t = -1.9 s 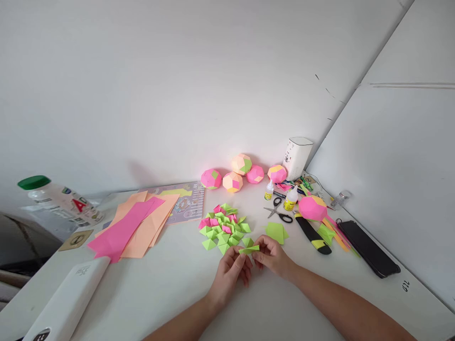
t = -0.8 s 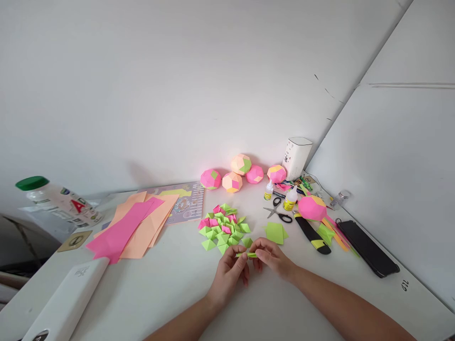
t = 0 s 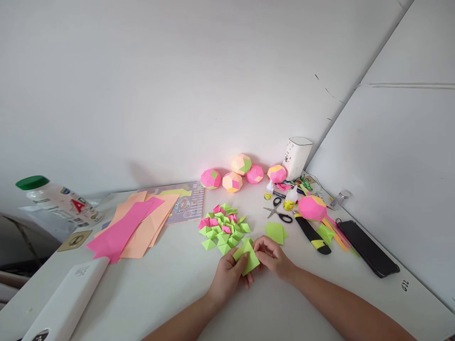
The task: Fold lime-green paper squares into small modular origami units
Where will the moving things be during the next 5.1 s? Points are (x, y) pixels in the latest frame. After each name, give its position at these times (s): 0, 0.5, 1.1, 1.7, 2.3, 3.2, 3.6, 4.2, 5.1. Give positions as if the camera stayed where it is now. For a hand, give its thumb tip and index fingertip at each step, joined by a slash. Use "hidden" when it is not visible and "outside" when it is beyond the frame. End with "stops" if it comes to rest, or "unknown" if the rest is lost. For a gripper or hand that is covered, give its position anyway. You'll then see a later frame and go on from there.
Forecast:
lime-green origami paper square: (247, 257) (243, 250) (243, 250) (244, 251) (244, 250) stops
left hand: (252, 252)/(252, 258) (243, 245)/(245, 255) (243, 245)/(245, 257) (242, 245)/(245, 257) (243, 245)/(244, 258) (252, 253)/(250, 262) stops
right hand: (255, 252)/(257, 253) (254, 258)/(247, 252) (249, 267)/(244, 255) (248, 267)/(244, 255) (250, 265)/(245, 254) (253, 252)/(255, 258) (252, 252)/(254, 258) (252, 253)/(255, 257) (253, 249)/(257, 258)

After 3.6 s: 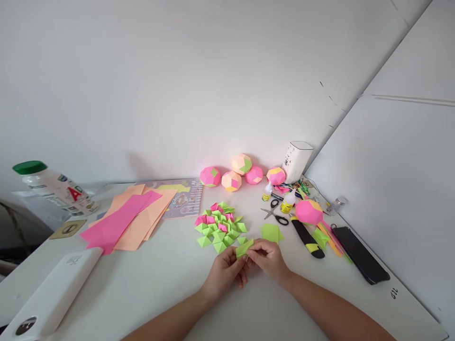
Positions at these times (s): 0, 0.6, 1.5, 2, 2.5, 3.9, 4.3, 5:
lime-green origami paper square: (245, 247) (244, 247) (242, 248) (241, 249) (242, 251) (243, 243) (246, 247) (253, 258)
left hand: (249, 254)/(245, 260) (249, 255)/(246, 262) (248, 253)/(246, 260) (248, 254)/(244, 262) (249, 257)/(244, 267) (242, 250)/(229, 252) (243, 247)/(240, 245) (248, 255)/(236, 253)
right hand: (248, 251)/(249, 258) (248, 252)/(250, 257) (248, 248)/(252, 257) (246, 253)/(251, 260) (249, 258)/(249, 259) (256, 246)/(259, 252) (251, 250)/(249, 245) (249, 252)/(256, 255)

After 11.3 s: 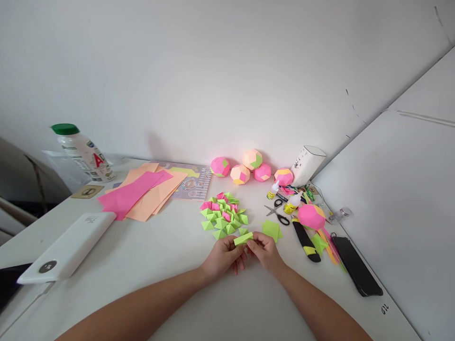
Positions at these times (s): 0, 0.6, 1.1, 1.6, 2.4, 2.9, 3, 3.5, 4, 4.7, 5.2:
lime-green origami paper square: (243, 239) (245, 245) (243, 243) (246, 242) (246, 255) (239, 261) (240, 262) (243, 274) (245, 274) (249, 267) (250, 264)
left hand: (249, 243)/(244, 250) (247, 254)/(243, 254) (244, 253)/(240, 254) (248, 250)/(243, 253) (238, 269)/(240, 265) (236, 268)/(240, 258) (237, 269)/(241, 258) (239, 267)/(237, 280) (243, 272)/(239, 279) (241, 267)/(239, 266) (241, 266)/(237, 274)
right hand: (248, 241)/(248, 247) (247, 251)/(249, 253) (253, 244)/(253, 246) (247, 247)/(247, 249) (251, 260)/(256, 266) (244, 274)/(248, 254) (246, 273)/(245, 257) (245, 267)/(247, 269) (248, 263)/(249, 269) (254, 253)/(254, 260) (256, 252)/(254, 260)

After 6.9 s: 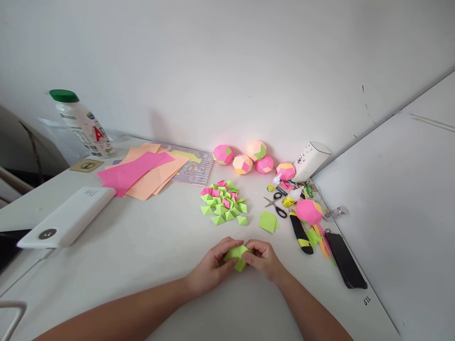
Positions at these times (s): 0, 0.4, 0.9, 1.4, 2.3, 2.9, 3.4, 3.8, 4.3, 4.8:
lime-green origami paper square: (237, 257) (238, 255) (237, 256) (237, 258) (239, 255) (238, 255) (240, 261) stops
left hand: (238, 259)/(246, 243) (238, 258)/(245, 244) (238, 258)/(247, 253) (240, 258)/(247, 262) (241, 256)/(242, 250) (240, 255)/(242, 251) (239, 253)/(237, 251) (240, 254)/(237, 259) (239, 253)/(235, 260) (234, 247)/(230, 258)
right hand: (243, 254)/(247, 260) (243, 253)/(244, 256) (244, 252)/(246, 251) (244, 254)/(246, 254) (241, 255)/(240, 251) (242, 254)/(237, 248) (242, 256)/(237, 254) (243, 256)/(238, 256) (242, 256)/(239, 260) (243, 253)/(241, 257)

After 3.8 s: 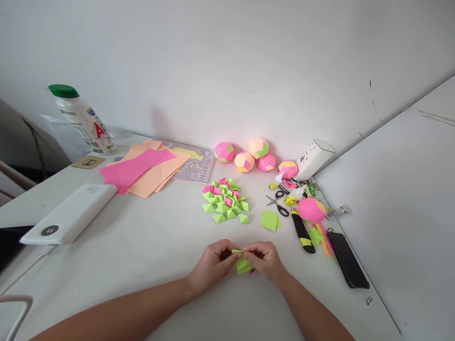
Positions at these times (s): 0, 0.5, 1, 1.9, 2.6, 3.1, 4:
lime-green origami paper square: (242, 261) (243, 264) (245, 261) (246, 263) (242, 255) (244, 263) (240, 250)
left hand: (242, 252)/(239, 258) (241, 252)/(237, 259) (236, 246)/(231, 256) (243, 256)/(237, 264) (237, 247)/(231, 257) (242, 255)/(235, 259) (235, 243)/(228, 242)
right hand: (244, 254)/(240, 255) (244, 254)/(240, 258) (245, 252)/(243, 256) (244, 259)/(245, 261) (253, 245)/(252, 245) (248, 256)/(251, 263) (247, 250)/(241, 246)

